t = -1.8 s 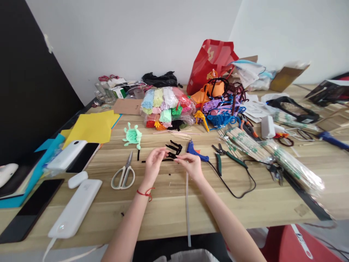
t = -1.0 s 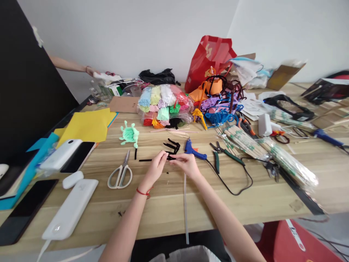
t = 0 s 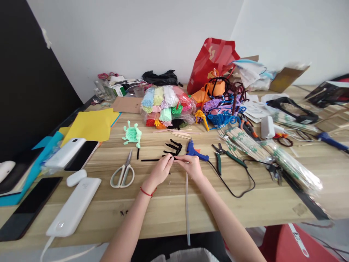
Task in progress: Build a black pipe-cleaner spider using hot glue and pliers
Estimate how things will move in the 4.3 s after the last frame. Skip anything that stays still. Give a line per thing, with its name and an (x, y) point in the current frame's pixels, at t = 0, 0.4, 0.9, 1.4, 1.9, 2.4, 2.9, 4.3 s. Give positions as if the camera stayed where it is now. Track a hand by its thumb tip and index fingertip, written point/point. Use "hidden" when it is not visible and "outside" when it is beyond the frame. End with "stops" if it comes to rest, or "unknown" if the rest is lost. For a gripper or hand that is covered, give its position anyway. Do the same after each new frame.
left hand: (173, 159)/(172, 165) (171, 158)/(170, 164) (172, 158)/(172, 163) (172, 157)/(171, 156) stops

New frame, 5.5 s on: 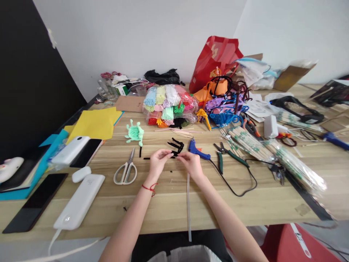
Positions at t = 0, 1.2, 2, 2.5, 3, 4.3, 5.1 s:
short black pipe-cleaner piece: (175, 154) (175, 153) (172, 154) (170, 151) (169, 150) stops
green-handled pliers: (225, 154) (225, 154) (225, 154) (223, 153) (236, 139) (184, 155) (179, 161)
left hand: (174, 155)/(170, 153) (173, 155)/(170, 152) (171, 153)/(172, 159) (168, 152)/(170, 154) (168, 151)/(169, 152) stops
right hand: (178, 157)/(177, 157) (178, 154)/(178, 154) (187, 150)/(183, 149) (217, 157)/(231, 154) (237, 141)/(226, 136) (192, 149)/(173, 153) (185, 160)/(171, 168)

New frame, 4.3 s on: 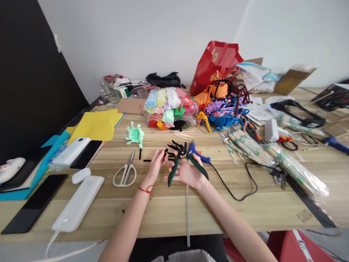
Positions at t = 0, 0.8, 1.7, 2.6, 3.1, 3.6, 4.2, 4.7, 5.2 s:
green-handled pliers: (184, 159) (179, 164) (181, 162) stops
left hand: (165, 152)/(165, 154) (166, 152)/(169, 150) (173, 158)/(174, 158) (172, 155)/(171, 158) (172, 154)/(172, 158) (171, 154)/(171, 157) (173, 155)/(172, 160) stops
right hand: (192, 152)/(173, 155) (184, 163)/(171, 171) (185, 161)/(174, 167) (181, 164)/(171, 168) (184, 161)/(173, 167) (183, 163)/(175, 172) (183, 163)/(175, 169) stops

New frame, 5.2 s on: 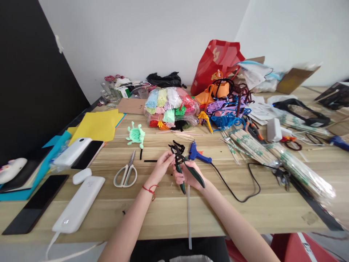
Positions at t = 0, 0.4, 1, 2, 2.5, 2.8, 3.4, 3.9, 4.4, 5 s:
right hand: (184, 163)/(177, 169) (184, 167)/(175, 170) (180, 172)/(171, 173) (182, 172)/(173, 173) (182, 170)/(173, 173) (182, 170)/(173, 172) (183, 173)/(175, 173) (183, 176)/(176, 173) (182, 177)/(177, 173) (185, 173)/(178, 171)

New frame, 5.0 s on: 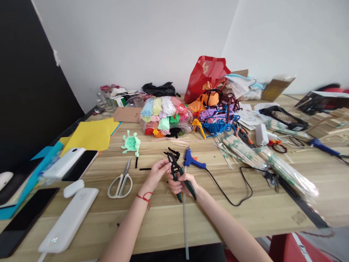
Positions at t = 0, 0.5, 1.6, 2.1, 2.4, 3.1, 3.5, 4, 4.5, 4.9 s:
short black pipe-cleaner piece: (170, 160) (164, 162) hidden (164, 171) (164, 171) (164, 170) (164, 170) (163, 169) hidden hidden
black pipe-cleaner spider frame: (173, 154) (173, 154) (173, 154) (173, 154) (172, 156) (167, 161) (168, 160) (168, 160) (167, 163) (173, 167)
green-handled pliers: (178, 172) (211, 155) (216, 156) (220, 159) stops
left hand: (171, 165)/(170, 166) (165, 162)/(166, 160) (162, 162)/(162, 163) (162, 162)/(163, 163) (163, 163)/(162, 163) (165, 164)/(163, 166) (164, 163)/(164, 164) (160, 161)/(161, 159) (161, 161)/(158, 160) (166, 163)/(163, 163)
right hand: (180, 180)/(173, 178) (205, 160)/(203, 154) (213, 155)/(212, 150) (191, 165)/(184, 158) (184, 171)/(175, 161) (184, 176)/(169, 170) (184, 173)/(172, 166) (182, 170)/(173, 159) (179, 168)/(175, 163) (182, 166)/(181, 164)

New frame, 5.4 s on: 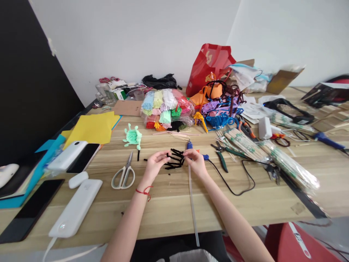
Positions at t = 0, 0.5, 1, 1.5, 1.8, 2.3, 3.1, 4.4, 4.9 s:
black pipe-cleaner spider frame: (177, 159) (176, 160) (175, 163) (174, 165) (174, 165) (174, 166) (173, 162) (173, 158) (170, 154)
blue hot glue gun: (191, 148) (191, 148) (191, 148) (191, 148) (191, 148) (191, 148) (191, 148) (191, 150) (199, 147)
long straight black pipe cleaner: (146, 159) (146, 159) (150, 159) (152, 159) (152, 159) (152, 159) (161, 165) (145, 160) (145, 160)
left hand: (170, 159)/(169, 152) (171, 158)/(171, 159) (175, 163)/(174, 163) (176, 165)/(174, 163) (176, 166)/(174, 162) (177, 165)/(175, 160) (157, 153)/(155, 150) (169, 156)/(172, 158) (166, 156)/(165, 155)
right hand: (185, 158)/(184, 156) (184, 158)/(183, 158) (182, 160)/(181, 160) (181, 161)/(181, 161) (180, 161)/(180, 161) (180, 161)/(180, 161) (183, 161)/(182, 157) (199, 161)/(190, 147) (195, 151)/(198, 144)

